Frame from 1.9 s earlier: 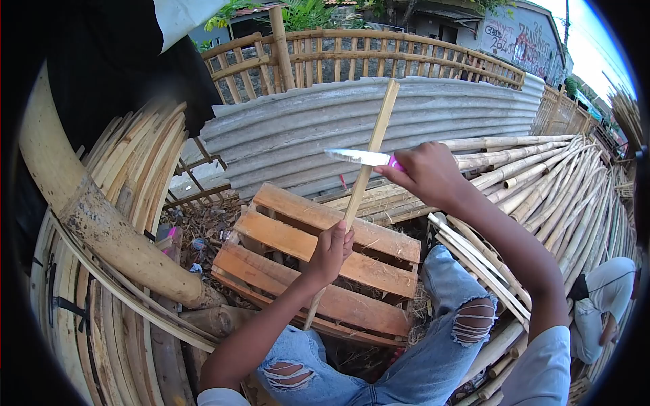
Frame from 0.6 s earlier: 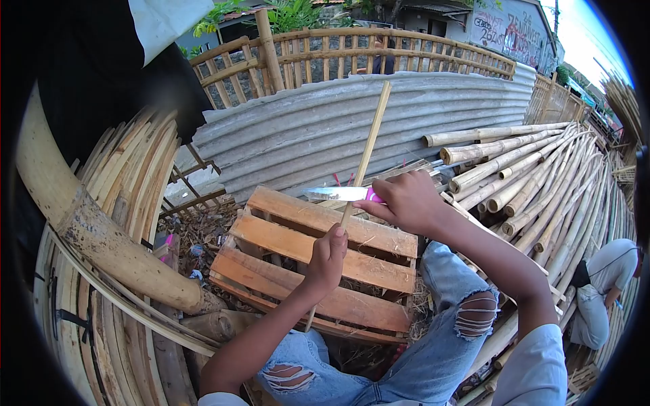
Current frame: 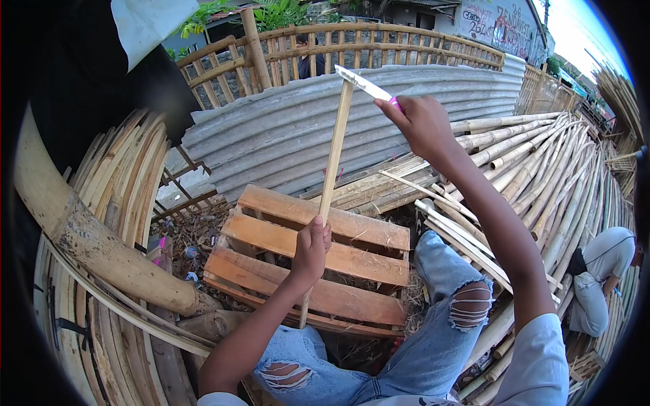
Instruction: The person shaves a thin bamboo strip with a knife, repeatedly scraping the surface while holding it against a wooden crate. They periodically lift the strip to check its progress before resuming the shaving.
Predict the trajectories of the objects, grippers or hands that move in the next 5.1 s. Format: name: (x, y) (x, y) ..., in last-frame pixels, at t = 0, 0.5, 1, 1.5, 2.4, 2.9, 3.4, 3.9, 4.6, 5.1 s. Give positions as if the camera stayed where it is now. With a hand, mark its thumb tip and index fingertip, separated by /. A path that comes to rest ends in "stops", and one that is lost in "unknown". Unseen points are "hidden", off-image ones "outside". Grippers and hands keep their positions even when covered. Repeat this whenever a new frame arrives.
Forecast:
thin bamboo strip: (326, 201) (338, 198) (335, 198) (340, 200) (336, 201) (335, 176) (331, 155) (338, 154) (338, 160) (344, 162)
knife with pink handle: (383, 95) (385, 147) (358, 159) (383, 79) (350, 188) (334, 208) (345, 139) (345, 166) (369, 115) (451, 40)
left hand: (318, 218)/(324, 240) (326, 220)/(332, 242) (324, 219)/(331, 242) (327, 222)/(334, 245) (318, 223)/(333, 238) (322, 244)/(333, 247) (314, 199)/(335, 208) (324, 201)/(339, 210) (326, 197)/(341, 206) (329, 203)/(344, 211)
right hand: (375, 110)/(402, 128) (385, 159)/(409, 167) (360, 171)/(387, 171) (389, 91)/(415, 111) (348, 202)/(375, 196) (336, 219)/(362, 215) (342, 157)/(368, 164) (344, 177)/(371, 177) (367, 123)/(392, 140) (455, 51)/(452, 48)

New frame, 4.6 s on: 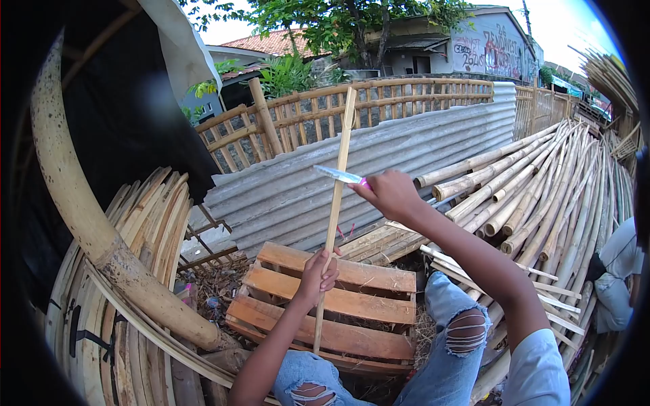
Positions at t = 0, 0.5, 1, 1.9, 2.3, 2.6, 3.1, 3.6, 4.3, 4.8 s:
thin bamboo strip: (334, 218) (339, 219) (349, 219) (354, 226) (345, 227) (343, 235) (342, 228) (347, 210) (342, 202) (343, 204)
knife with pink handle: (354, 180) (422, 95) (350, 212) (372, 177) (379, 168) (393, 132) (385, 207) (377, 173) (340, 241) (343, 217)
left hand: (325, 249)/(340, 255) (328, 253)/(343, 260) (338, 257)/(349, 263) (348, 264)/(351, 261) (340, 261)/(345, 261) (337, 264)/(342, 269) (337, 261)/(340, 263) (339, 269)/(335, 266) (327, 265)/(328, 283) (328, 264)/(329, 284)
right hand: (352, 187)/(377, 197) (426, 105)/(425, 102) (351, 222)/(376, 211) (372, 196)/(394, 207) (379, 177)/(401, 190) (395, 141)/(406, 151) (366, 224)/(382, 223) (349, 193)/(370, 195) (340, 250)/(365, 242) (341, 226)/(365, 220)

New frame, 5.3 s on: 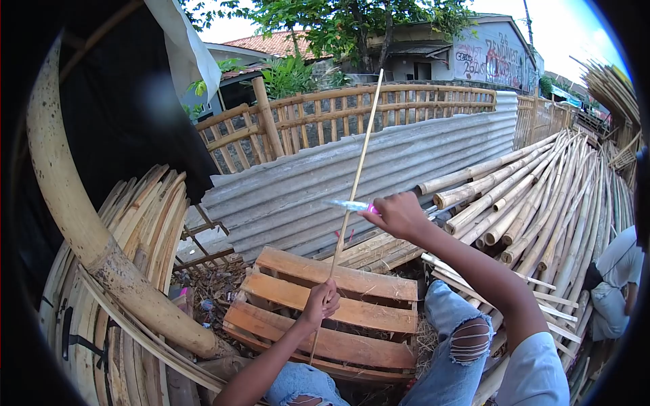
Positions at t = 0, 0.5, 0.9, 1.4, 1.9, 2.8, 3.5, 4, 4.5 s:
thin bamboo strip: (346, 218) (346, 215) (340, 221) (348, 226) (358, 236) (369, 237) (371, 237) (358, 235) (350, 237)
knife with pink handle: (363, 207) (356, 218) (397, 135) (406, 216) (406, 150) (430, 125) (374, 249) (356, 268) (344, 274)
left hand: (327, 278)/(329, 298) (329, 278)/(331, 298) (321, 275)/(324, 298) (328, 278)/(328, 298) (332, 293)/(332, 312) (335, 296)/(334, 318) (337, 295)/(335, 316) (342, 282)/(337, 299) (334, 278)/(332, 296)
right hand: (361, 214)/(382, 215) (356, 226)/(377, 223) (398, 140)/(412, 155) (406, 221)/(410, 239) (401, 159)/(415, 171) (427, 132)/(441, 141) (375, 257)/(391, 256) (357, 274)/(374, 271) (345, 281)/(365, 276)

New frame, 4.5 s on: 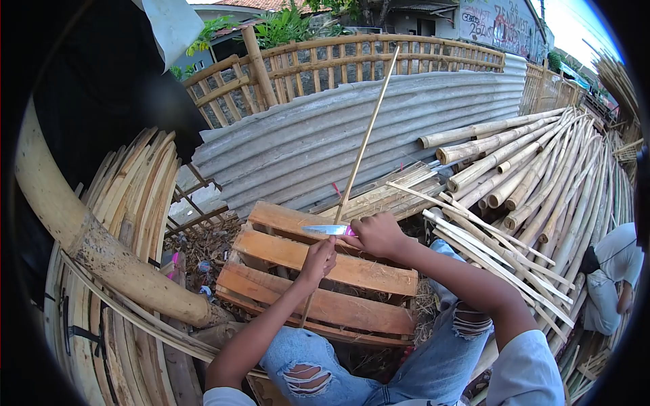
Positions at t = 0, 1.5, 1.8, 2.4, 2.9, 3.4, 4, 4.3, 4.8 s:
thin bamboo strip: (348, 189) (357, 191) (367, 179) (353, 175) (355, 175) (352, 183) (365, 190) (358, 193) (354, 184)
knife with pink handle: (341, 230) (367, 194) (368, 170) (400, 161) (336, 234) (375, 152) (350, 217) (352, 208) (381, 179)
left hand: (330, 235)/(328, 255) (337, 236)/(334, 256) (345, 233)/(346, 247) (331, 232)/(331, 249) (341, 241)/(337, 248) (342, 238)/(338, 249) (340, 241)/(335, 258) (344, 230)/(338, 246) (331, 236)/(327, 254)
right hand: (342, 239)/(364, 233) (362, 210)/(364, 218) (357, 192)/(361, 202) (406, 170)/(400, 180) (341, 243)/(357, 237) (378, 159)/(395, 167) (356, 220)/(371, 224) (353, 214)/(373, 210) (456, 152)/(454, 170)

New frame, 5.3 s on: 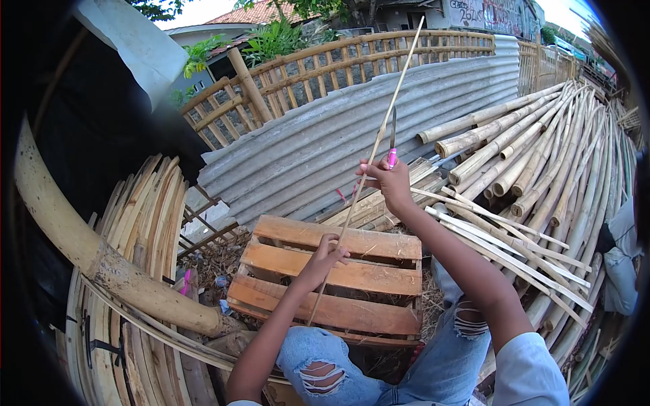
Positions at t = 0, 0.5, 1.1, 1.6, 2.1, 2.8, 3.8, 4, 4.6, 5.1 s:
thin bamboo strip: (365, 175) (353, 181) (351, 178) (336, 183) (360, 193) (342, 187) (368, 224) (377, 215) (373, 216) (372, 227)
knife with pink handle: (392, 148) (374, 163) (331, 250) (367, 190) (419, 118) (412, 159) (420, 168) (371, 225) (402, 193) (443, 167)
left hand: (339, 243)/(341, 245) (321, 257)/(322, 273) (324, 255)/(324, 271) (313, 260)/(312, 276) (320, 269)/(317, 285) (305, 271)/(306, 289) (319, 282)/(315, 298) (322, 278)/(320, 296) (319, 278)/(316, 298) (321, 283)/(315, 298)
right hand: (363, 167)/(383, 169) (365, 162)/(368, 181) (332, 256)/(352, 250) (368, 198)/(385, 205) (420, 123)/(427, 144) (410, 161)/(424, 174) (418, 169)/(428, 185) (374, 232)/(393, 230) (403, 198)/(418, 207) (445, 167)/(449, 187)

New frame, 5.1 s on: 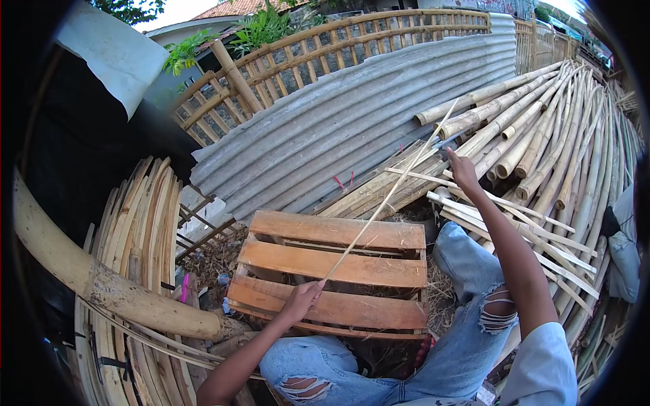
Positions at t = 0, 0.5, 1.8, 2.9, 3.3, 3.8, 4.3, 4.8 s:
thin bamboo strip: (372, 219) (360, 179) (310, 159) (314, 188) (320, 190) (315, 210) (309, 202) (311, 199)
knife with pink handle: (445, 150) (363, 185) (308, 245) (312, 203) (314, 236) (368, 146) (310, 238) (315, 229)
left hand: (321, 282)/(315, 297) (338, 229)/(334, 246) (299, 249)/(311, 259) (305, 252)/(310, 267) (310, 251)/(317, 264) (306, 260)/(315, 278) (306, 255)/(314, 269) (305, 251)/(309, 265)
right hand: (446, 150)/(451, 171) (341, 206)/(359, 209) (310, 253)/(334, 244) (312, 208)/(333, 215) (317, 242)/(339, 238) (367, 150)/(385, 162) (312, 241)/(335, 240) (315, 234)/(336, 230)

